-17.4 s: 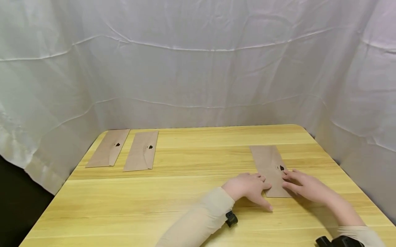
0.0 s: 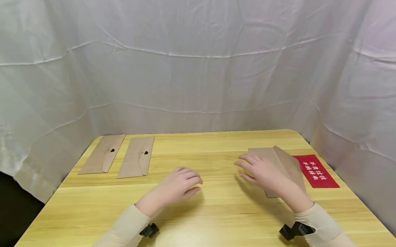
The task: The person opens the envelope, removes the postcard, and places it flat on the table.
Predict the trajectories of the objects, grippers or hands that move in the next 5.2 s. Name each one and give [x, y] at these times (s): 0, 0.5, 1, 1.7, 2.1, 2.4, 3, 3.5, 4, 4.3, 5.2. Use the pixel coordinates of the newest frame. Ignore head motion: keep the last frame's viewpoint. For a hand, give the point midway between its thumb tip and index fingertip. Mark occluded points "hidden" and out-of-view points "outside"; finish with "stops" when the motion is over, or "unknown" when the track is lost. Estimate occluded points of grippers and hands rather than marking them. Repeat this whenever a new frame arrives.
brown paper envelope: [137, 156] [137, 156] [137, 156] [137, 156] [137, 156] [136, 155] [144, 157] [156, 161] [162, 165] [168, 167] [190, 172]
left hand: [202, 186] [179, 180] [156, 164] [134, 159] [130, 167] [129, 170] [138, 173] [149, 177] [155, 179] [162, 181] [186, 186]
right hand: [239, 170] [217, 181] [199, 189] [177, 187] [170, 183] [165, 181] unknown

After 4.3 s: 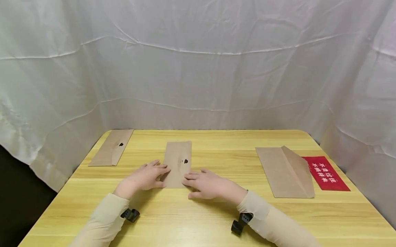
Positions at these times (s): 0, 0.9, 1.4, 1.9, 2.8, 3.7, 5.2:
brown paper envelope: [177, 164] [198, 169] [204, 171] [208, 170] [207, 170] [210, 171] [211, 171]
left hand: [170, 176] [193, 182] [199, 184] [202, 184] unknown
right hand: [186, 188] [210, 196] [217, 197] [221, 196] [215, 192] [229, 185] [224, 169]

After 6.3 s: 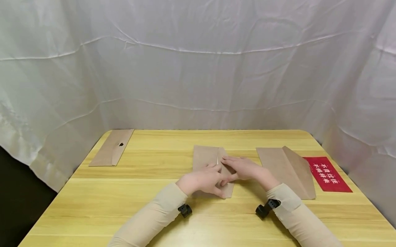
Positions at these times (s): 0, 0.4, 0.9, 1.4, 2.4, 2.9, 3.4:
white printed postcard: hidden hidden [217, 163] [217, 163] [221, 166] [224, 167] [229, 168]

